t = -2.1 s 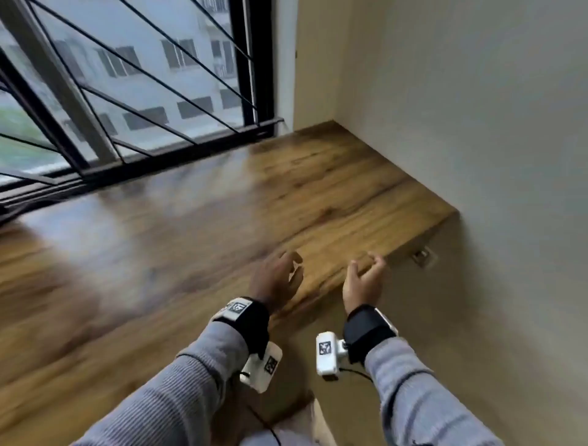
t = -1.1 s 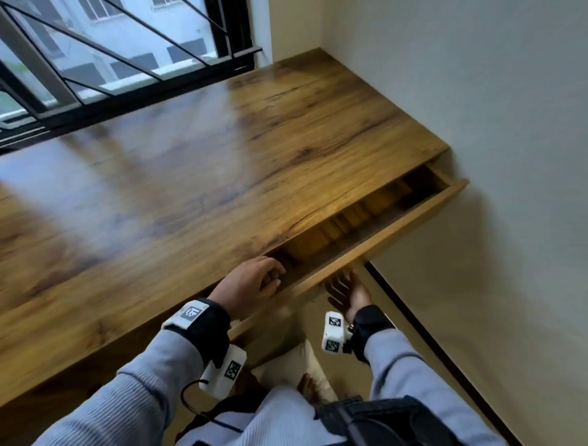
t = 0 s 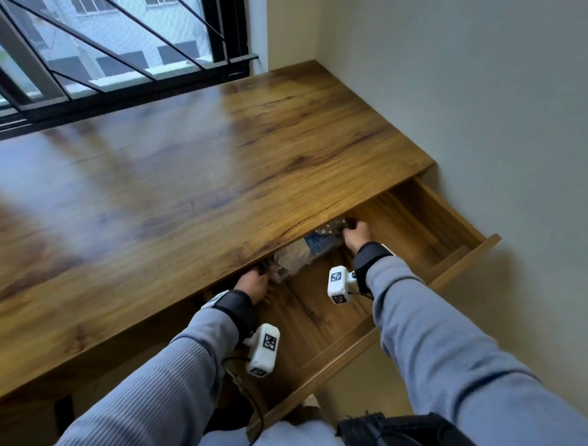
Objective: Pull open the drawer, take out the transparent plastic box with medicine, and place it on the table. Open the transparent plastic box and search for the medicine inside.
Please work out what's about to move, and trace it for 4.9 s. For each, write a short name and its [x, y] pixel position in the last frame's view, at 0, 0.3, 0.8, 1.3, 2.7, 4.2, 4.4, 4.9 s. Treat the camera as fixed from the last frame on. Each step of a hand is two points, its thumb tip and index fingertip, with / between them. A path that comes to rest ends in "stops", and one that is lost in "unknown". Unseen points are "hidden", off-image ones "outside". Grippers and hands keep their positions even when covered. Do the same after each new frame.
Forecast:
wooden drawer: [349, 294] [349, 294] [349, 294] [349, 294] [329, 279] [278, 162] [278, 162] hidden
transparent plastic medicine box: [305, 250] [327, 263] [336, 259] [196, 167] [180, 152] [174, 146] [173, 143] [178, 144]
narrow silver blister strip: [331, 227] [362, 253] [382, 249] [243, 159] [220, 143] stops
white sachet with blue label: hidden [306, 250] [299, 245] [134, 153] hidden hidden hidden hidden
white printed sachet: hidden [317, 278] [311, 281] [158, 182] hidden hidden hidden hidden
small blue blister pack: [319, 242] [347, 267] [362, 268] [218, 173] [208, 161] [171, 133] [156, 123] [115, 113]
left hand: [270, 271]/[270, 283] [300, 293]/[297, 307] [303, 311]/[295, 318] [152, 204]/[141, 214] [328, 392]/[311, 383] [178, 196]/[152, 158] [173, 187]/[156, 154] [171, 183]/[156, 150]
right hand: [344, 231]/[347, 228] [373, 256]/[375, 250] [398, 251]/[404, 238] [258, 163]/[265, 158] [375, 339]/[360, 322] [226, 168]/[215, 144] [232, 174]/[213, 147] [252, 178]/[226, 153]

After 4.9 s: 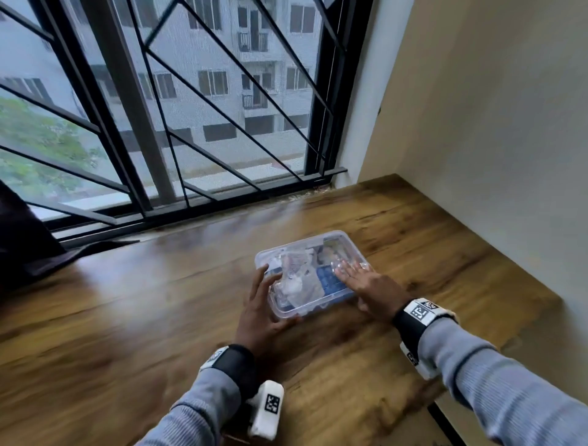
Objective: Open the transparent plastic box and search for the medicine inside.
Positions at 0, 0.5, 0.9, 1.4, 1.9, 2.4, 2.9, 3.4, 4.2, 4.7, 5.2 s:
transparent plastic medicine box: [312, 275] [313, 276] [312, 275] [311, 277] [309, 276] [308, 294] [311, 295] [315, 296] [312, 296] [310, 297] [307, 297]
narrow silver blister strip: [349, 274] [349, 274] [349, 274] [349, 274] [349, 274] [349, 274] [349, 287] [339, 252] [321, 254] stops
white sachet with blue label: hidden [286, 267] [286, 267] [286, 267] [286, 267] [286, 267] [286, 267] [286, 267] [291, 282] [296, 282] [316, 262]
left hand: [302, 317]/[284, 276] [299, 320]/[281, 277] [295, 319]/[282, 278] [302, 316]/[264, 265] [281, 296]/[255, 265] [285, 310]/[254, 269] [278, 301]/[251, 271] [275, 303]/[252, 269] stops
right hand: [373, 308]/[341, 276] [299, 324]/[290, 301] [292, 306]/[286, 303] [328, 315]/[308, 286] [317, 201]/[309, 199] [286, 221]/[271, 209] [340, 282]/[334, 270] [343, 263]/[341, 247] [294, 297]/[305, 270] [313, 288]/[314, 273] [314, 266]/[315, 258]

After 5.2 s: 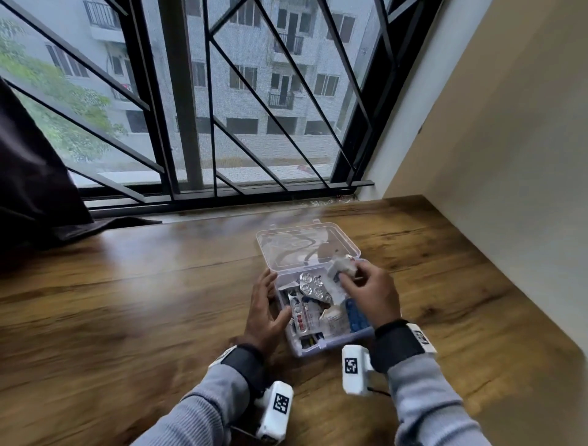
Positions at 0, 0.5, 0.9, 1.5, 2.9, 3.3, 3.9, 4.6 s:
white sachet with blue label: [341, 272] [363, 296] [362, 302] [361, 315] hidden hidden hidden hidden
white printed sachet: [334, 321] [334, 321] [334, 321] [334, 321] [327, 321] [328, 321] [331, 288] [361, 292]
silver blister pack with large round pockets: [314, 287] [314, 287] [316, 286] [343, 272] [351, 320] stops
right hand: [338, 276]/[340, 268] [363, 299]/[374, 279] [312, 302]/[316, 282] [356, 274]/[360, 266] [331, 304]/[329, 301] [330, 309]/[332, 304] [340, 286]/[343, 279] [302, 293]/[302, 279]

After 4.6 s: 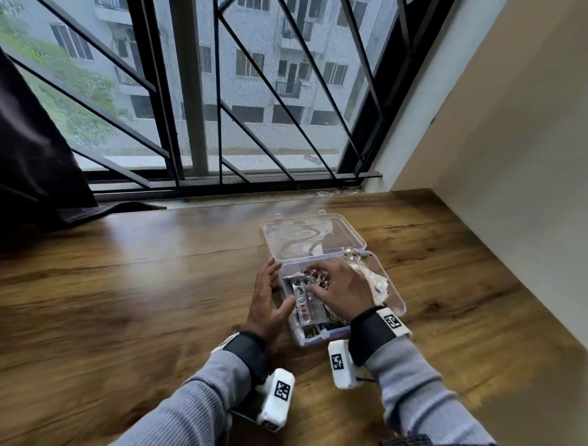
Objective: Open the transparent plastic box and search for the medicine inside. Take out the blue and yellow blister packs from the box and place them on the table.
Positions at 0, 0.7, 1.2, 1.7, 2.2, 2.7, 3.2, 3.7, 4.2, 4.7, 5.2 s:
large blue blister pack: [308, 303] [306, 296] [340, 283] [331, 272] [298, 275] [250, 302] [264, 311] stops
white printed sachet: [372, 281] [372, 281] [372, 281] [372, 281] [372, 281] [372, 281] [346, 278] [379, 285] stops
blister pack of orange tablets: hidden hidden hidden hidden hidden hidden hidden [326, 294] [329, 289] [331, 283] [357, 280]
left hand: [295, 294]/[282, 259] [293, 295]/[282, 259] [295, 295]/[281, 263] [281, 304]/[274, 281] [272, 310]/[270, 297] [235, 316]/[236, 314] [246, 322]/[247, 322] [255, 287]/[246, 295] stops
right hand: [306, 283]/[306, 269] [294, 306]/[302, 275] [354, 282]/[356, 265] [346, 267]/[347, 250] [315, 280]/[316, 264] [261, 295]/[258, 278] [340, 286]/[340, 279] [330, 287]/[326, 276] [322, 292]/[323, 273] [332, 276]/[332, 271] [376, 281]/[376, 273]

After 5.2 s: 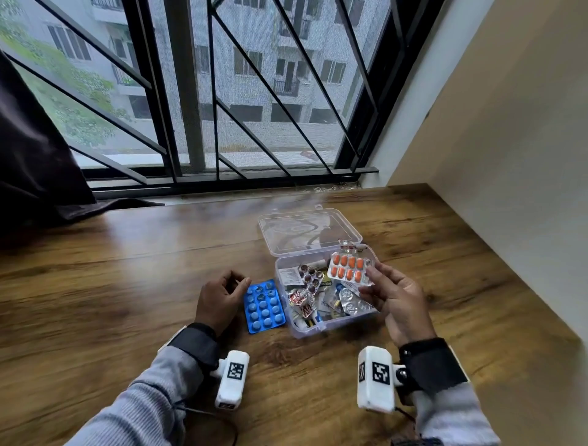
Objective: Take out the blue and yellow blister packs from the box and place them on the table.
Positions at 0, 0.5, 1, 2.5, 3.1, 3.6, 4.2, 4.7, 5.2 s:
white sachet with blue label: hidden hidden hidden [341, 252] [306, 269] stops
white printed sachet: [371, 274] [371, 274] [358, 274] [306, 295] [306, 295] [306, 295] [306, 295] [306, 295] hidden
silver blister pack with large round pockets: [350, 301] [350, 301] [350, 301] [350, 301] [345, 292] [375, 246] [315, 295] stops
blister pack of orange tablets: [349, 269] [307, 301] [300, 301] [300, 301] hidden hidden hidden hidden hidden
small blue blister pack: hidden hidden hidden hidden hidden [339, 292] [339, 292] [342, 284] [349, 276]
right hand: [369, 271]/[371, 264] [327, 302]/[326, 299] [356, 279]/[362, 268] [350, 254]/[355, 240] [343, 305]/[350, 291] [382, 258]/[387, 252] [356, 291]/[355, 285] [342, 304]/[354, 288] [364, 285]/[364, 279]

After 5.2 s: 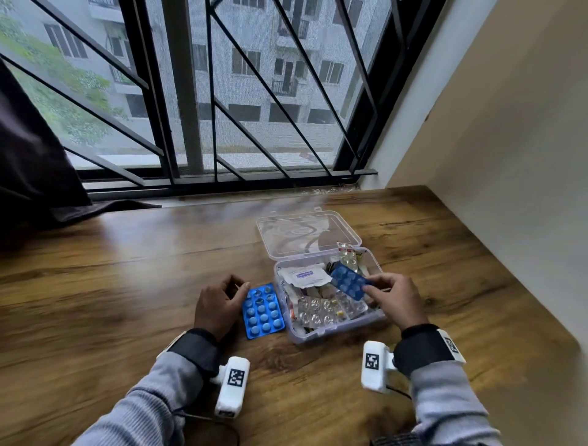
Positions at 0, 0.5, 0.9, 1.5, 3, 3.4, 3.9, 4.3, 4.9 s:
white blister pack of yellow capsules: hidden hidden hidden hidden [342, 298] [343, 295] [350, 276] [299, 280] [250, 303]
small blue blister pack: [349, 280] [334, 268] [310, 301] [310, 301] [310, 301] [310, 301] [310, 301] [310, 301] hidden
partly used silver blister pack with yellow pills: [352, 306] [352, 306] [345, 299] [343, 299] [312, 278] stops
left hand: [249, 285]/[244, 291] [248, 285]/[244, 291] [249, 285]/[244, 290] [248, 285]/[245, 290] [249, 285]/[245, 290] [249, 285]/[244, 291] [248, 286]/[244, 291] [246, 284]/[242, 290] [230, 281]/[236, 293]
right hand: [364, 289]/[364, 283] [352, 277]/[355, 269] [346, 296]/[358, 285] [337, 301]/[352, 283] [340, 295]/[350, 291] [342, 296]/[353, 288] [360, 296]/[367, 294] [310, 297]/[314, 295] [261, 333]/[266, 324]

